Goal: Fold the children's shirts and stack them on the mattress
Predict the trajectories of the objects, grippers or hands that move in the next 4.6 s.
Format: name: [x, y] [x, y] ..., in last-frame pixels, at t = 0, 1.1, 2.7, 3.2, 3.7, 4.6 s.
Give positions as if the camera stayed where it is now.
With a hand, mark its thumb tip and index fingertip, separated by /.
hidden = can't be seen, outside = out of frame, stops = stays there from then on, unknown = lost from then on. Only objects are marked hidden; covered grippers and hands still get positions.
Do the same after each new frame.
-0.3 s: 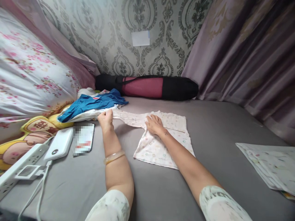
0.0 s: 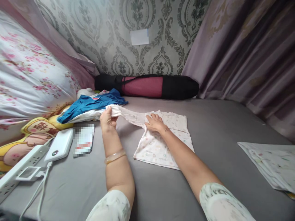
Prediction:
left hand: [112, 106]/[110, 107] [145, 98]/[144, 103] [151, 119]/[152, 114] [156, 119]/[151, 115] [161, 121]/[158, 115] [161, 120]/[156, 115]
right hand: [146, 122]/[146, 116] [163, 114]/[160, 115] [176, 120]/[175, 116] [185, 122]/[183, 121] [163, 122]/[163, 116] [170, 120]/[173, 115]

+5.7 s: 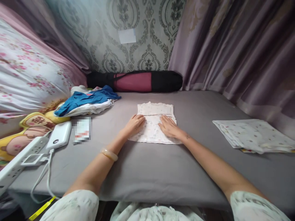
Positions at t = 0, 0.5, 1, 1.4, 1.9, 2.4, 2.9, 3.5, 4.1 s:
left hand: [144, 122]/[147, 120] [143, 125]/[145, 119] [140, 130]/[143, 123] [133, 141]/[137, 133] [133, 140]/[132, 143] [133, 129]/[134, 129] [140, 136]/[137, 132] [134, 137]/[141, 135] [133, 134]/[141, 132]
right hand: [159, 124]/[160, 117] [164, 126]/[165, 119] [168, 134]/[166, 126] [178, 145]/[173, 138] [183, 144]/[177, 146] [177, 143]/[177, 142] [177, 139]/[173, 138] [180, 140]/[171, 137] [182, 139]/[171, 136]

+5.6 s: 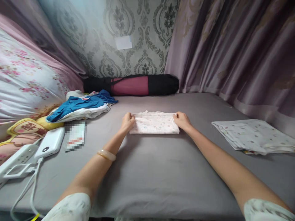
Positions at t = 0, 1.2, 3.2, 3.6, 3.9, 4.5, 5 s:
left hand: [133, 117]/[133, 119] [136, 114]/[136, 113] [133, 124]/[133, 123] [142, 118]/[142, 116] [151, 118]/[149, 114] stops
right hand: [174, 115]/[173, 116] [172, 113]/[173, 114] [176, 123]/[175, 121] [165, 114]/[162, 115] [152, 120]/[150, 115] [154, 118]/[153, 112] [155, 119]/[154, 114]

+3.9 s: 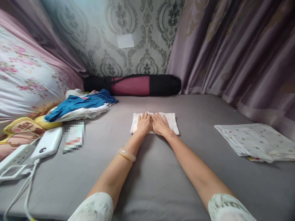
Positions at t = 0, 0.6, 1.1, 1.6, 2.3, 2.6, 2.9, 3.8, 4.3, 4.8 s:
left hand: [151, 120]/[150, 115] [151, 119]/[149, 114] [152, 120]/[149, 115] [152, 121]/[152, 116] [148, 119]/[144, 115] [146, 118]/[142, 115] [144, 119]/[139, 115] [139, 118]/[139, 115] [132, 116]/[134, 111] [128, 114]/[131, 110]
right hand: [153, 122]/[151, 116] [155, 120]/[154, 113] [156, 121]/[155, 115] [155, 122]/[153, 116] [162, 119]/[166, 113] [163, 118]/[168, 113] [165, 118]/[171, 114] [157, 119]/[159, 113] [151, 120]/[153, 114] [140, 120]/[142, 113]

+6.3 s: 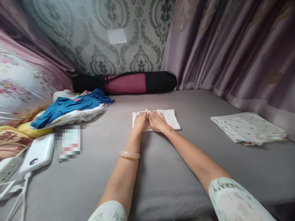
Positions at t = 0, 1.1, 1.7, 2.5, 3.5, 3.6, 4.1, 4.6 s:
pale pink patterned children's shirt: [155, 120] [155, 120] [155, 120] [155, 120] [154, 121] [154, 120] [155, 118] [156, 103]
left hand: [146, 118]/[148, 115] [152, 118]/[152, 114] [148, 117]/[146, 114] [145, 117]/[140, 113] [140, 115]/[141, 114] [140, 115]/[141, 114] [140, 111]/[141, 109] [136, 99]/[138, 97]
right hand: [149, 119]/[148, 113] [156, 116]/[156, 110] [162, 114]/[165, 109] [164, 115]/[168, 110] [168, 112]/[166, 112] [168, 112]/[165, 112] [172, 110]/[168, 109] [174, 99]/[170, 96]

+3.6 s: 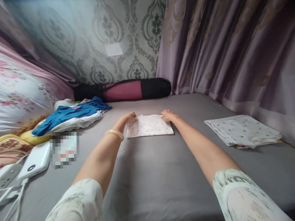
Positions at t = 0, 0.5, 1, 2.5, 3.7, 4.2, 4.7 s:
pale pink patterned children's shirt: [149, 125] [149, 123] [148, 108] [148, 127] stops
left hand: [135, 121]/[136, 119] [134, 117]/[136, 114] [129, 105]/[131, 104] [147, 124]/[145, 119] [144, 123]/[142, 119] [141, 122]/[137, 119] [137, 122]/[133, 117]
right hand: [162, 117]/[160, 116] [165, 114]/[162, 114] [166, 104]/[162, 102] [149, 125]/[147, 119] [151, 123]/[150, 118] [155, 121]/[155, 116] [159, 119]/[162, 115]

